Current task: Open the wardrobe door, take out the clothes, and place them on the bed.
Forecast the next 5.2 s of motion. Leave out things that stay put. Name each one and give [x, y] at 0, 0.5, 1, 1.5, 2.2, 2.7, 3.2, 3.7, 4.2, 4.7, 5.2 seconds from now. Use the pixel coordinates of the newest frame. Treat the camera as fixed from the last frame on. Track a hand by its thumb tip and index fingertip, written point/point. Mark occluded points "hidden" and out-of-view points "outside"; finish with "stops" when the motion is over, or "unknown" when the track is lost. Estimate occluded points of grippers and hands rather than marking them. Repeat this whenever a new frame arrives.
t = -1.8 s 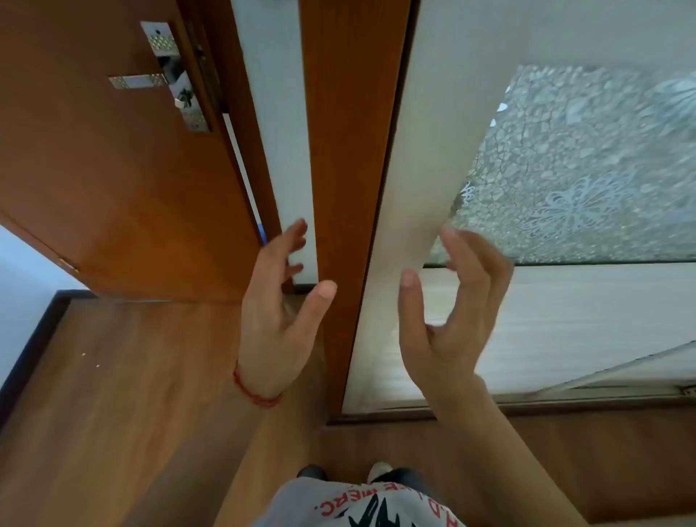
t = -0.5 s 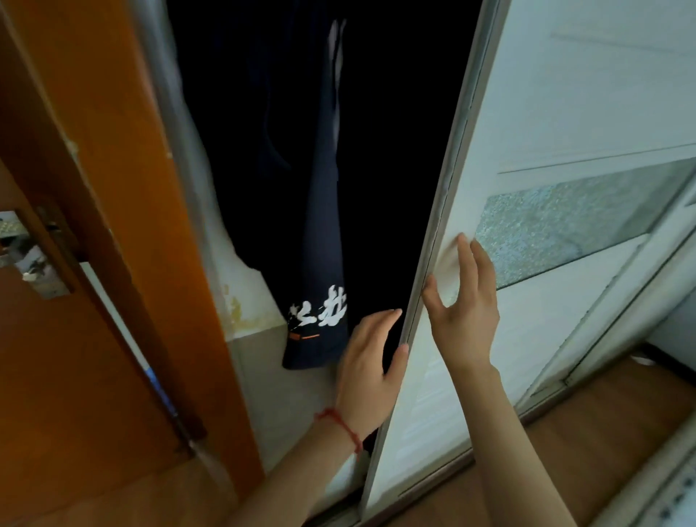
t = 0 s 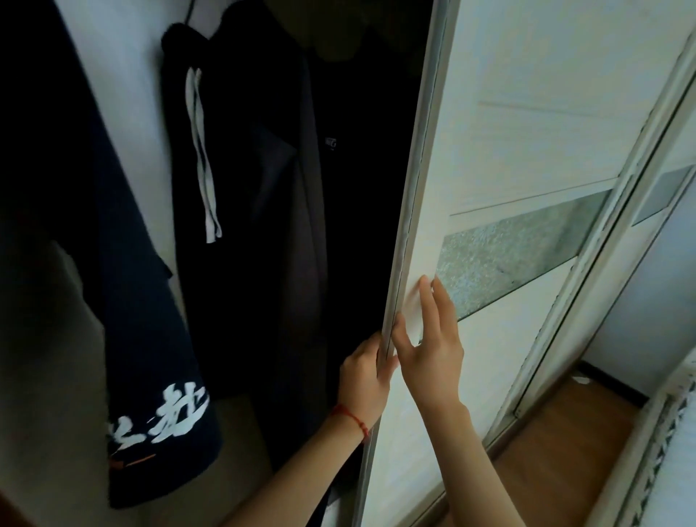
white sliding wardrobe door: [517, 244] [566, 227] [602, 173] stops
black shirt on a blue hanger: [364, 250] [364, 250] [364, 250] [391, 202] [374, 185] [396, 164] [409, 246] [560, 406] outside outside outside
gray-purple shirt on a blue hanger: hidden [443, 195] [443, 195] [443, 195] [443, 193] [438, 178] [484, 244] outside hidden hidden outside
left hand: [407, 346]/[394, 326] [447, 288]/[441, 273] [403, 71]/[390, 49] [414, 26]/[405, 55] [392, 42]/[393, 41] outside [450, 100]/[456, 90] outside unknown
right hand: [396, 312]/[420, 277] [470, 280]/[487, 254] [510, 265]/[519, 247] [521, 214]/[529, 189] [448, 73]/[448, 75] [461, 64]/[461, 80] [503, 155]/[513, 178] outside unknown

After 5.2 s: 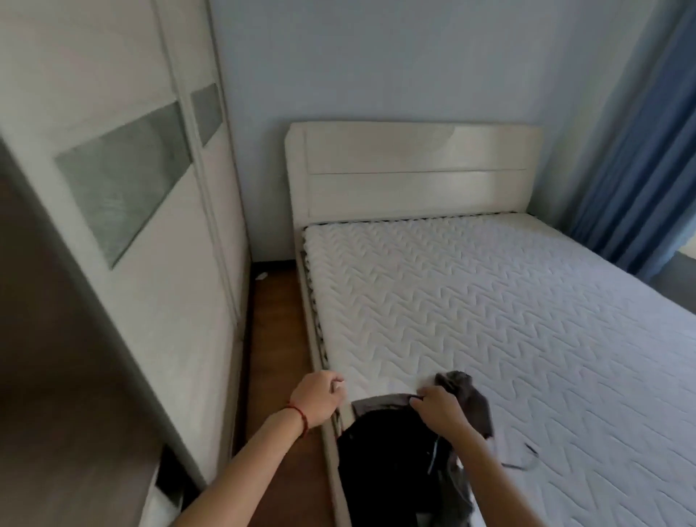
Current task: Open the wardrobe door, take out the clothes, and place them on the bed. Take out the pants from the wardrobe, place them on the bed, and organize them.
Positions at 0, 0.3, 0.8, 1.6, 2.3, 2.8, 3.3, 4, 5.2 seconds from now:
black shirt on a blue hanger: [383, 467] [354, 462] hidden hidden hidden hidden hidden hidden hidden
gray-purple shirt on a blue hanger: [459, 446] [449, 409] [449, 409] [449, 409] [449, 409] [449, 409] [449, 409] [449, 409] hidden
navy shorts with white print on a purple hanger: hidden hidden hidden hidden hidden hidden hidden outside [389, 335]
black drawstring pants on a purple hanger: hidden hidden hidden hidden hidden hidden outside [320, 393] [500, 367]
left hand: [344, 384]/[344, 378] [193, 380]/[191, 362] outside unknown
right hand: [410, 399]/[412, 404] [269, 362]/[271, 349] outside unknown

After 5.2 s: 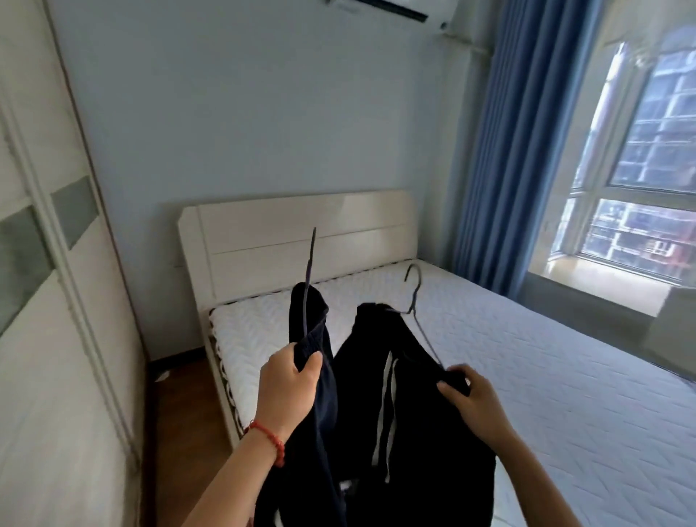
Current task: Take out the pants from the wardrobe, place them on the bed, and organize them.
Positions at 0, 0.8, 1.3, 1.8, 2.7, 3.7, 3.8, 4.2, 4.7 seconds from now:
navy shorts with white print on a purple hanger: [304, 435] [396, 427] outside outside hidden outside outside outside outside
black drawstring pants on a purple hanger: [413, 435] [421, 523] [421, 523] [421, 523] hidden hidden hidden hidden hidden
left hand: [317, 346]/[310, 365] [433, 383]/[427, 389] outside outside unknown
right hand: [438, 385]/[441, 382] [641, 483]/[665, 451] outside unknown

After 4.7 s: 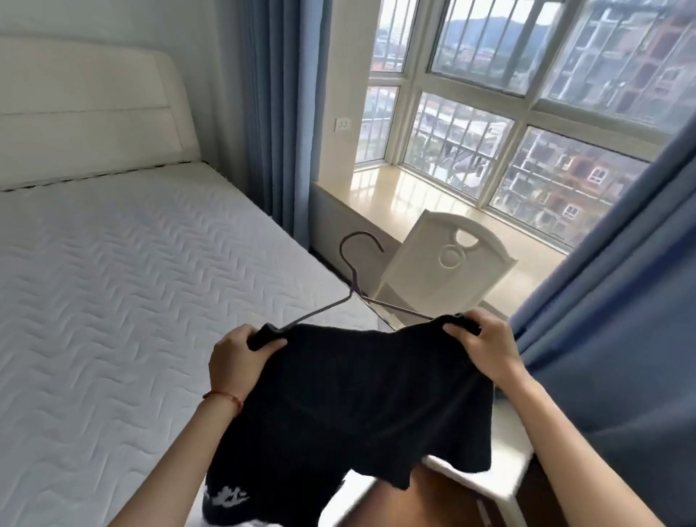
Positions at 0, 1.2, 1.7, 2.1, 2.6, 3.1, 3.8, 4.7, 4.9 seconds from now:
navy shorts with white print on a purple hanger: [353, 407] [330, 341] [326, 357] [326, 358] [331, 365] [329, 364] [338, 357] [329, 372] [329, 372]
left hand: [287, 338]/[263, 349] [303, 395]/[297, 396] [262, 451]/[266, 464] [251, 455]/[248, 448] [286, 487]/[297, 487] [383, 395]/[383, 400] [383, 409]/[381, 406] outside outside
right hand: [444, 325]/[451, 324] [360, 361]/[358, 365] [332, 426]/[332, 424] [341, 438]/[337, 436] [375, 418]/[375, 422] [417, 363]/[425, 369] [433, 369]/[440, 376] [315, 491]/[319, 494] outside

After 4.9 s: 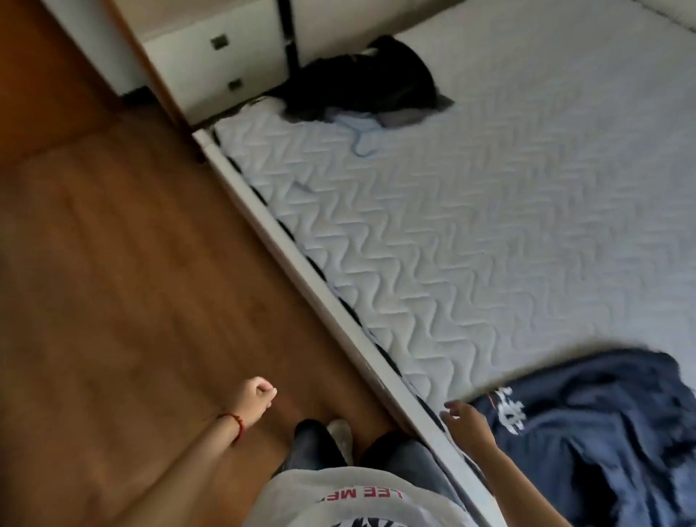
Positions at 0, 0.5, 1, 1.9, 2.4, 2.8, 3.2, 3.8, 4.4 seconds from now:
black drawstring pants on a purple hanger: [370, 78] [370, 78] [370, 78] [370, 78] [370, 78] [352, 98] [347, 97] outside outside
left hand: [270, 394]/[271, 398] [220, 295]/[223, 300] [154, 243]/[158, 247] [212, 89]/[211, 91] [299, 50]/[299, 54] [323, 69]/[321, 71] [320, 62]/[319, 69] outside outside
right hand: [443, 414]/[444, 408] [374, 288]/[372, 291] [294, 189]/[292, 189] [317, 143]/[315, 144] [382, 64]/[382, 71] [398, 73]/[405, 66] [393, 80]/[401, 73] outside outside

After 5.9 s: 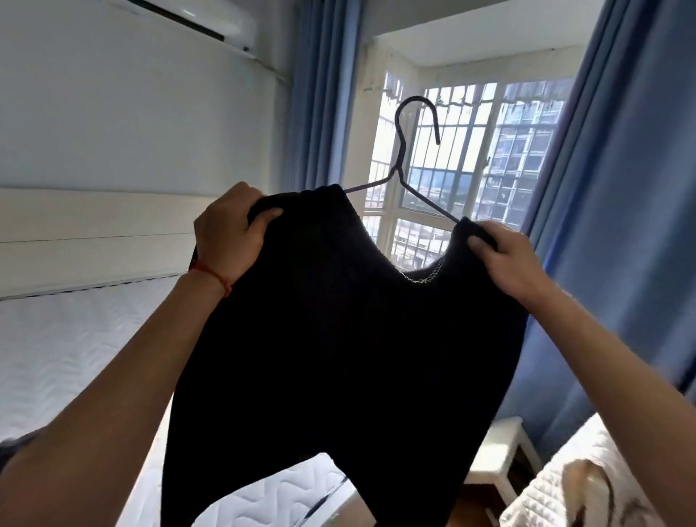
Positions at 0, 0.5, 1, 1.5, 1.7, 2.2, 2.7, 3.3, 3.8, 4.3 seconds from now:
black drawstring pants on a purple hanger: [343, 369] [363, 322] [334, 311] [324, 326] [315, 342] [296, 363] [290, 393] [291, 399] [291, 398] [303, 397]
left hand: [276, 202]/[267, 205] [299, 207]/[295, 208] [277, 249]/[277, 248] [255, 310]/[253, 309] [248, 330]/[247, 330] [240, 341]/[238, 343] [242, 387]/[234, 387] [255, 475]/[237, 476] [254, 478]/[252, 479] [318, 486]/[319, 510]
right hand: [468, 237]/[461, 233] [445, 227]/[445, 233] [383, 247]/[383, 247] [340, 282]/[340, 282] [328, 296]/[329, 298] [311, 317]/[311, 317] [296, 347]/[296, 342] [294, 446]/[293, 451] [297, 467]/[297, 460] [352, 472]/[352, 470]

